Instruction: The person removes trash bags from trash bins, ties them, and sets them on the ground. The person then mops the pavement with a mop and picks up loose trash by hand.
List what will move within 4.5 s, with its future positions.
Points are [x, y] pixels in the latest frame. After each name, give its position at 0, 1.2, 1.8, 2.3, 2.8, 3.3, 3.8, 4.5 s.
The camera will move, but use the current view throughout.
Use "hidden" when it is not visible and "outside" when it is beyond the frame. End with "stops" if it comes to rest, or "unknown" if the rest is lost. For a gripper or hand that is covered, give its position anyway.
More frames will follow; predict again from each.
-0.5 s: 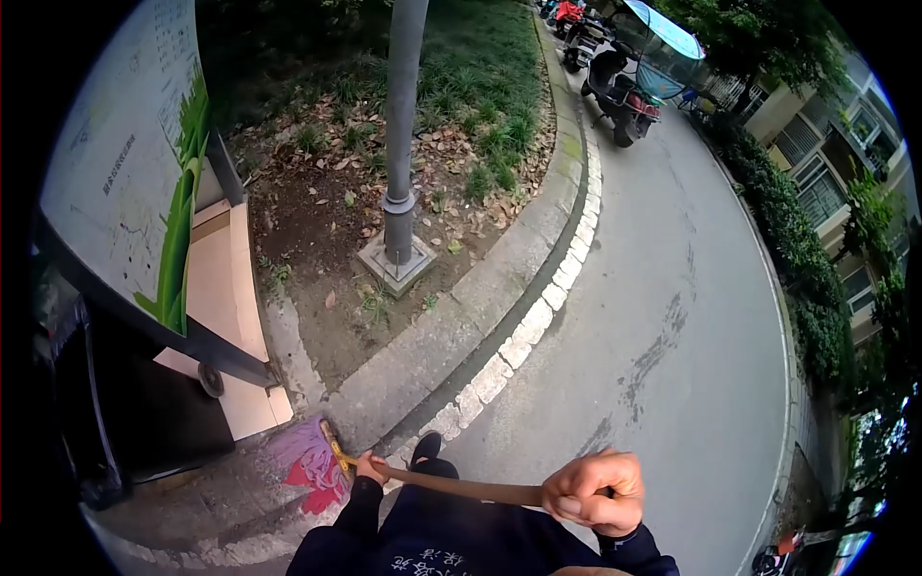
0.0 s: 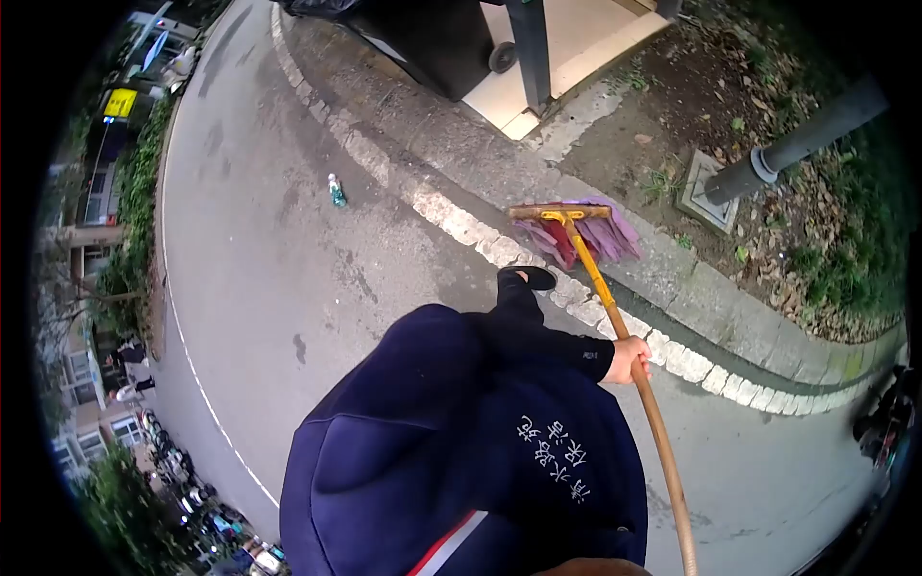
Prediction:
wooden-handled mop with purple and red cloth head: [643, 383] hidden [205, 284] [162, 241] [155, 174] [163, 120] [175, 69] [206, 18]

